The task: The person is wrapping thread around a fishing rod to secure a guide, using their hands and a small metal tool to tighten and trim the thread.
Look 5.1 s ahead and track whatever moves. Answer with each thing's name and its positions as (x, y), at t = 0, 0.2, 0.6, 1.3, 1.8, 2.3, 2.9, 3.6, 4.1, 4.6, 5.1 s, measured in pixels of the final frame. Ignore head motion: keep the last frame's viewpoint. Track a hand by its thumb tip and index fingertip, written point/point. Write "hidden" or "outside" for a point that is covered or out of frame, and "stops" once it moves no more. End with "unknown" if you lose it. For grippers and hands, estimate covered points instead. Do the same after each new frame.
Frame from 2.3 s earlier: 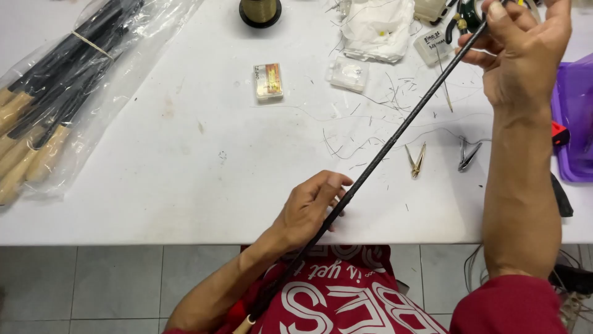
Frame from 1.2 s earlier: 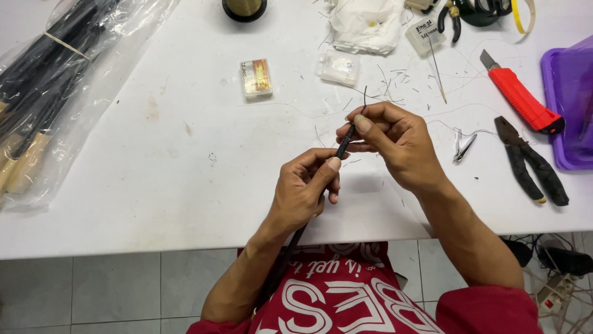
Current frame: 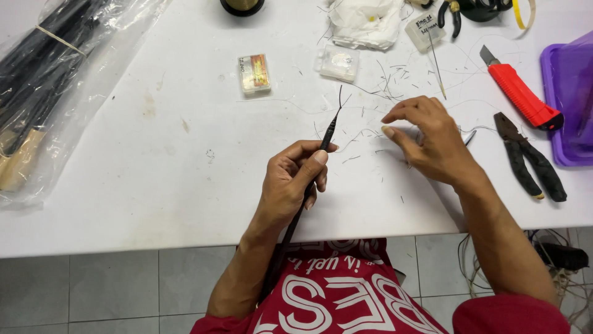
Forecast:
black fishing rod: (304, 199) (304, 198) (298, 195) (314, 157) (323, 163) (326, 179) (329, 184) (324, 200) (354, 161) (348, 173) (350, 171)
thin dark thread: (361, 135) (361, 135) (340, 149) (384, 97) (365, 113) (354, 144) (359, 149) (365, 154) (360, 143) (359, 147) (370, 154)
left hand: (323, 154)/(334, 148) (323, 151)/(332, 145) (320, 148)/(325, 142) (330, 148)/(331, 139) (336, 157)/(334, 140) (344, 162)/(337, 139) (349, 165)/(347, 140) (344, 166)/(360, 147) (354, 162)/(351, 137) (349, 148)/(353, 152) (346, 151)/(353, 155)
right hand: (387, 128)/(386, 119) (369, 138)/(367, 128) (348, 151)/(349, 144) (398, 87)/(390, 38) (377, 113)/(382, 119) (365, 149)/(365, 143) (369, 155)/(369, 151) (373, 160)/(366, 141) (367, 151)/(365, 143) (357, 155)/(357, 147) (379, 155)/(377, 161)

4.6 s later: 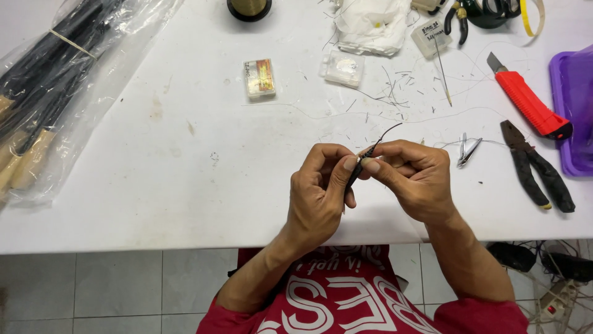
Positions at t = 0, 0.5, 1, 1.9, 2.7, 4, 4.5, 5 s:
black fishing rod: (350, 182) (352, 179) (361, 174) (361, 175) (366, 177) (365, 175) (360, 189) (343, 201)
thin dark thread: (360, 159) (372, 167) (378, 167) (379, 170) (380, 177) (374, 179) (377, 172) (367, 167)
left hand: (351, 157)/(356, 160) (349, 159)/(356, 163) (356, 167)/(361, 168) (357, 166)/(360, 169) (361, 167)/(365, 172) (358, 163)/(363, 169) (362, 167)/(368, 173) (356, 173)/(354, 164)
right hand: (360, 164)/(360, 156) (381, 164)/(379, 170) (387, 167)/(384, 169) (388, 169)/(388, 174) (390, 179)/(389, 181) (387, 183)/(382, 176) (382, 177)/(376, 170) (377, 169)/(368, 167)

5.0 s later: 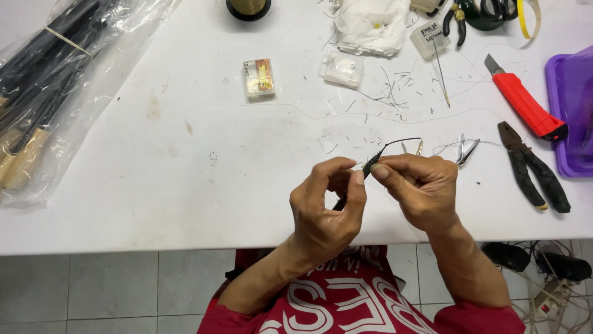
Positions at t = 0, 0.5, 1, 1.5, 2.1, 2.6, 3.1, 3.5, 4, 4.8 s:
black fishing rod: (343, 200) (344, 190) (331, 207) (331, 209) (333, 211) (333, 209) (333, 211) (358, 172) (332, 209) (333, 214)
thin dark thread: (367, 166) (375, 167) (390, 170) (392, 171) (396, 173) (398, 172) (396, 175) (399, 175) (401, 176) (404, 177)
left hand: (357, 173)/(355, 163) (368, 173)/(366, 156) (352, 173)/(357, 158) (351, 171)/(368, 162) (357, 172)/(376, 171) (358, 176)/(359, 172) (360, 179)/(356, 173) (363, 181)/(363, 163) (355, 175)/(366, 165) (361, 175)/(376, 176)
right hand: (377, 168)/(368, 166) (385, 169)/(379, 168) (419, 175)/(420, 179) (417, 176)/(418, 179) (424, 178)/(425, 180) (431, 178)/(432, 180) (428, 180)/(430, 183) (432, 182)/(432, 182) (434, 182)/(435, 184) (437, 182)/(438, 183)

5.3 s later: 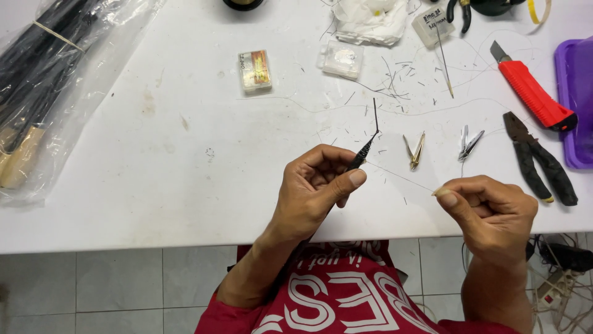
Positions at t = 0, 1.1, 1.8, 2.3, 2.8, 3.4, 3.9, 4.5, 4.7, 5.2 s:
black fishing rod: (351, 168) (354, 178) (335, 216) (357, 175) (354, 175) (362, 174) (355, 157) (323, 149) (333, 148) (339, 164)
gold nail clipper: (414, 155) (414, 155) (414, 155) (414, 155) (414, 155) (414, 155) (414, 155) (418, 154) (394, 179) (417, 145)
thin dark thread: (401, 177) (401, 178) (408, 179) (405, 178) (407, 177) (412, 178) (403, 156) (383, 142) (401, 144) (378, 151)
left hand: (360, 176)/(356, 163) (367, 186)/(361, 169) (363, 183)/(368, 177) (362, 186)/(352, 177) (365, 184)/(355, 172) (377, 180)/(381, 175) (374, 158)/(373, 160) (343, 143)/(345, 142) (353, 143)/(355, 142) (365, 149)/(364, 154)
right hand: (441, 192)/(443, 192) (436, 190)/(437, 188) (447, 185)/(449, 183) (448, 186)/(449, 183) (453, 186)/(454, 185) (445, 185)/(447, 185) (439, 161)/(440, 146) (404, 155)/(417, 151) (393, 189)/(395, 184) (397, 153)/(393, 127)

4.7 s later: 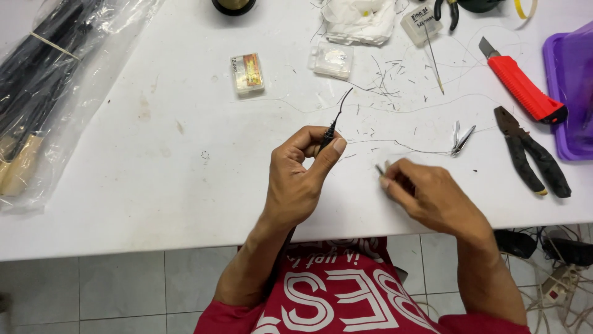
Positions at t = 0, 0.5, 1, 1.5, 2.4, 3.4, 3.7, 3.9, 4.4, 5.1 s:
black fishing rod: (322, 147) (329, 162) (321, 166) (327, 151) (332, 157) (331, 156) (331, 158) stops
gold nail clipper: (386, 176) (401, 141) (371, 153) (404, 133) (375, 153) (368, 157) stops
thin dark thread: (389, 141) (366, 148) (367, 147) (367, 146) hidden hidden hidden hidden hidden hidden
left hand: (342, 141)/(344, 140) (354, 147)/(354, 152) (347, 146)/(353, 148) (348, 147)/(348, 154) (354, 149)/(358, 151) stops
right hand: (386, 186)/(388, 182) (384, 149)/(379, 124) (333, 143)/(331, 141) (379, 158)/(407, 139) (373, 173)/(408, 148) (366, 178)/(397, 155) (365, 179)/(398, 154) (363, 178)/(393, 155) stops

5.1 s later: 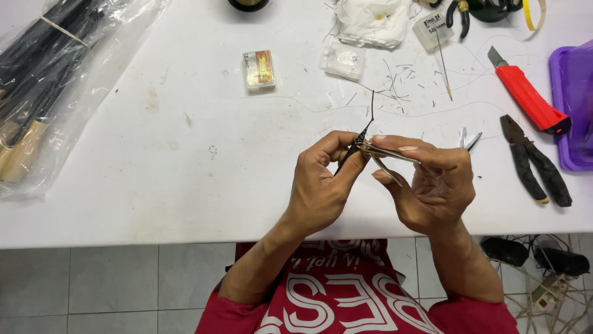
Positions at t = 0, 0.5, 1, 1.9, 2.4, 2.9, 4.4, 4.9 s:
black fishing rod: (344, 159) (343, 159) (283, 222) (264, 209) (258, 211) (347, 152) stops
gold nail clipper: (385, 156) (384, 156) (383, 182) (375, 187) stops
thin dark thread: hidden hidden (385, 141) (413, 156) (418, 175) (419, 203) (431, 220) (402, 194)
left hand: (367, 150)/(372, 147) (365, 150)/(370, 147) (323, 131)/(326, 129) (282, 125)/(285, 130) (268, 123)/(273, 123) (366, 153)/(366, 156) (376, 151)/(376, 154) (371, 151)/(370, 158)
right hand: (379, 178)/(412, 156) (378, 177)/(409, 159) (372, 193)/(373, 167) (566, 188)/(555, 196) unknown

